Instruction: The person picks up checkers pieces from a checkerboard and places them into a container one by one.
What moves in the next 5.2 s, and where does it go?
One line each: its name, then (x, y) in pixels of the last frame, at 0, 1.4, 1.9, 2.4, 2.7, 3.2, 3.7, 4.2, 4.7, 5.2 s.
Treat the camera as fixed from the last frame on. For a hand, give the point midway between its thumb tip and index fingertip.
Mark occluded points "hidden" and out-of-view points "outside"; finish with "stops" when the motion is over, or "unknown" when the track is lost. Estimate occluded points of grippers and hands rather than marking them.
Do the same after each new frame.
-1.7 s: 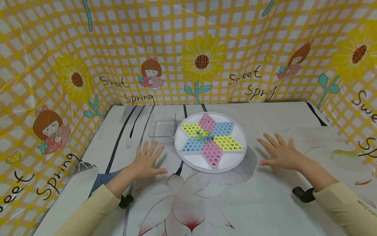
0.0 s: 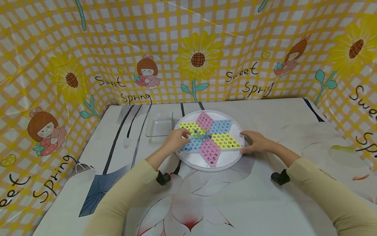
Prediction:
yellow glass marble: (197, 137) (197, 138) (195, 132) (190, 123) (186, 118) (177, 114) (165, 113) (159, 116) (156, 120) (162, 125)
left hand: (201, 137) (207, 138) (205, 133) (200, 124) (197, 119) (189, 115) (178, 115) (171, 117) (168, 121) (167, 121)

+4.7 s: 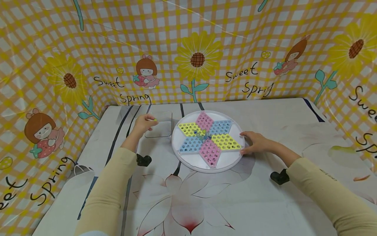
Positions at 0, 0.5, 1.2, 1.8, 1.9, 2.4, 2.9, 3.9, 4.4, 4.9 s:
yellow glass marble: (156, 121) (161, 127) stops
left hand: (167, 121) (166, 122) (179, 118) (195, 126) (198, 128) (206, 132) (206, 133) (205, 133) (205, 133) (204, 128)

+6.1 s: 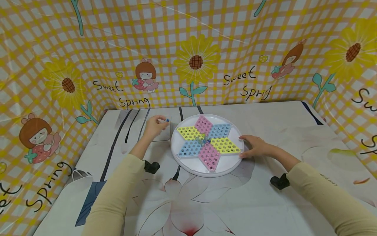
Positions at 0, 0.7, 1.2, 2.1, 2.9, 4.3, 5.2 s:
blue glass marble: (167, 120) (158, 122) (153, 124) (165, 131) stops
left hand: (179, 121) (169, 123) (164, 125) (165, 124) (185, 125) (208, 138) (208, 139)

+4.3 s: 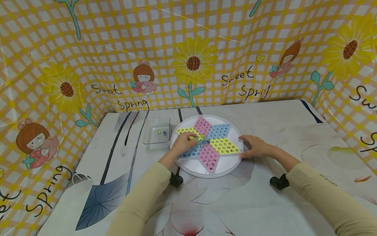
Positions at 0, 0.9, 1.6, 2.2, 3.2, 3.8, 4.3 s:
clear greenish glass marble: (197, 138) (197, 138) (194, 135) (188, 131) (170, 123) (161, 125) (156, 127)
left hand: (207, 139) (207, 139) (205, 136) (198, 131) (181, 123) (172, 125) (168, 127)

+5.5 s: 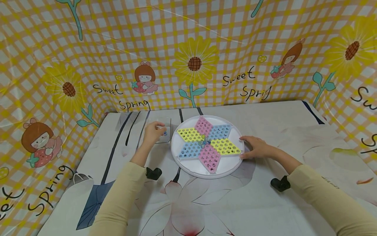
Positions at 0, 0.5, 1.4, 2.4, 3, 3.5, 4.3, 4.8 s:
clear pale glass marble: hidden hidden (200, 143) (200, 143) (200, 142) (200, 142) (197, 137) (194, 132)
left hand: (177, 127) (187, 128) (201, 135) (210, 142) (210, 143) (211, 143) (209, 137) (205, 132)

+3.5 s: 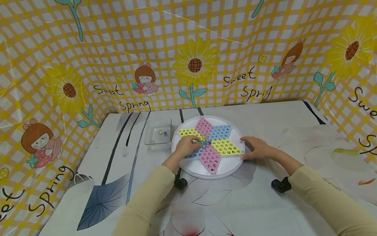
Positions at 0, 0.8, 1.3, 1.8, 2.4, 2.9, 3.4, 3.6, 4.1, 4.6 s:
clear pale glass marble: (201, 143) (198, 137) (194, 133) (189, 128) (179, 125) (169, 125) (160, 127) (158, 128) (160, 141) (160, 141)
left hand: (211, 144) (209, 137) (206, 133) (200, 129) (191, 125) (181, 125) (173, 126) (170, 127) (167, 127) (171, 127)

